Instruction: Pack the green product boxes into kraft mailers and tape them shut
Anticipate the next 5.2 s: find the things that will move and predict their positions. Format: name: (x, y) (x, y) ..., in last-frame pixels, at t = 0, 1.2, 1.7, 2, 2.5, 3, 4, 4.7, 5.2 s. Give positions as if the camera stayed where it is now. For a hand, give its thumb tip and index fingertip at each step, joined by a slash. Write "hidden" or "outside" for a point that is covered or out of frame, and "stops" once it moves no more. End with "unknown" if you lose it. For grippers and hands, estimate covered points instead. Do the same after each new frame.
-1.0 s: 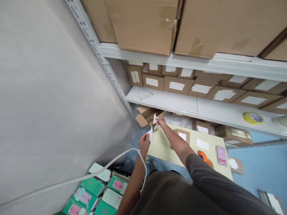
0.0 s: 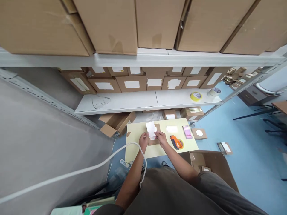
small kraft mailer box: (154, 136) (154, 136) (146, 134) (140, 133) (155, 123) (208, 141) hidden hidden (196, 175)
white shipping label: (151, 129) (155, 132) (141, 134) hidden hidden hidden hidden hidden hidden
left hand: (151, 134)/(149, 133) (157, 134)/(156, 128) (143, 133)/(141, 131) (141, 139)/(137, 133) (156, 132)/(152, 122) (221, 147)/(220, 139) (196, 132)/(193, 127) (168, 130)/(167, 126) (171, 138)/(170, 135)
right hand: (154, 132)/(155, 134) (159, 142)/(156, 136) (153, 137)/(155, 135) unknown

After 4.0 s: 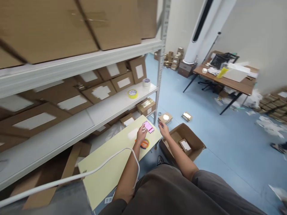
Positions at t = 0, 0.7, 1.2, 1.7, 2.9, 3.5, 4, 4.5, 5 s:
orange and blue tape dispenser: (144, 143) (144, 143) (142, 143) (133, 137) (113, 149) (114, 147) (116, 149) (110, 145) (110, 123)
left hand: (148, 128)/(145, 124) (121, 144)/(120, 140) (132, 146)/(131, 144) (123, 144)/(122, 142) (101, 156)/(105, 154) (99, 152)/(102, 152) (95, 154)/(100, 153) (81, 159)/(85, 154) (82, 146)/(61, 143)
right hand: (158, 124)/(158, 122) (133, 138)/(132, 133) (140, 148)/(140, 145) (131, 141)/(134, 137) (116, 157)/(121, 150) (116, 154)/(118, 146) (118, 153)/(121, 146) (112, 149)/(116, 144) (111, 128)/(113, 123)

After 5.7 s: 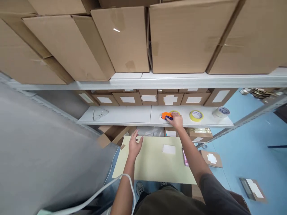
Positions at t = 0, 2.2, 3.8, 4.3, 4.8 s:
green product box: hidden outside (145, 154) (143, 156) (143, 151)
left hand: (142, 136)/(139, 129) outside (144, 166)/(144, 157) (142, 157)/(144, 157) unknown

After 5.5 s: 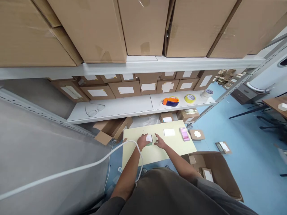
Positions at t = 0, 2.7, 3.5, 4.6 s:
green product box: (149, 139) hidden (157, 149) (157, 149)
pink tumbler: hidden (150, 135) (152, 130) (154, 126)
right hand: (154, 144)/(153, 135) (150, 136)/(152, 130) (156, 132)/(153, 120) (156, 140)/(160, 117)

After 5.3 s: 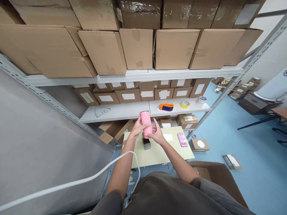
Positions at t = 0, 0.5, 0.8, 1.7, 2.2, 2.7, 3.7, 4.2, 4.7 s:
green product box: (147, 143) (147, 143) (147, 143) (146, 142) (147, 141) (145, 141) (145, 141) (143, 140) (130, 135)
pink tumbler: (146, 124) (146, 132) (143, 133) (145, 135) (147, 140) hidden hidden hidden hidden
left hand: (150, 123)/(147, 115) (147, 126)/(145, 118) (145, 132)/(142, 124) (146, 136)/(145, 129) (149, 143)/(147, 138) (144, 139)/(144, 135) (144, 142)/(144, 141) (143, 141)/(142, 136) (130, 135)/(128, 133)
right hand: (146, 135)/(154, 118) (147, 142)/(150, 125) (148, 143)/(149, 136) (150, 137)/(151, 142) (150, 138)/(151, 142) (147, 143)/(147, 140) (147, 142)/(148, 141) (144, 140)/(144, 139) (131, 136)/(132, 133)

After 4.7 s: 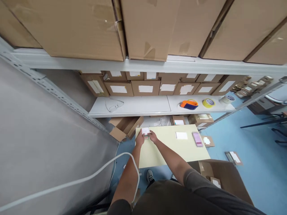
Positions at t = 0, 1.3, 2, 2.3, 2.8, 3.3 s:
orange and blue tape dispenser: (189, 105) (190, 104) (191, 136) (188, 144) (188, 146) (199, 157)
left hand: (146, 133)/(143, 130) (174, 130)/(171, 126) (169, 135)/(169, 131) (171, 141)/(170, 136) (168, 143)/(167, 138) (149, 164)/(147, 157)
right hand: (147, 134)/(147, 131) (188, 108)/(187, 104) (190, 142)/(189, 137) (189, 150)/(187, 145) (187, 146)/(186, 144) (162, 149)/(158, 142)

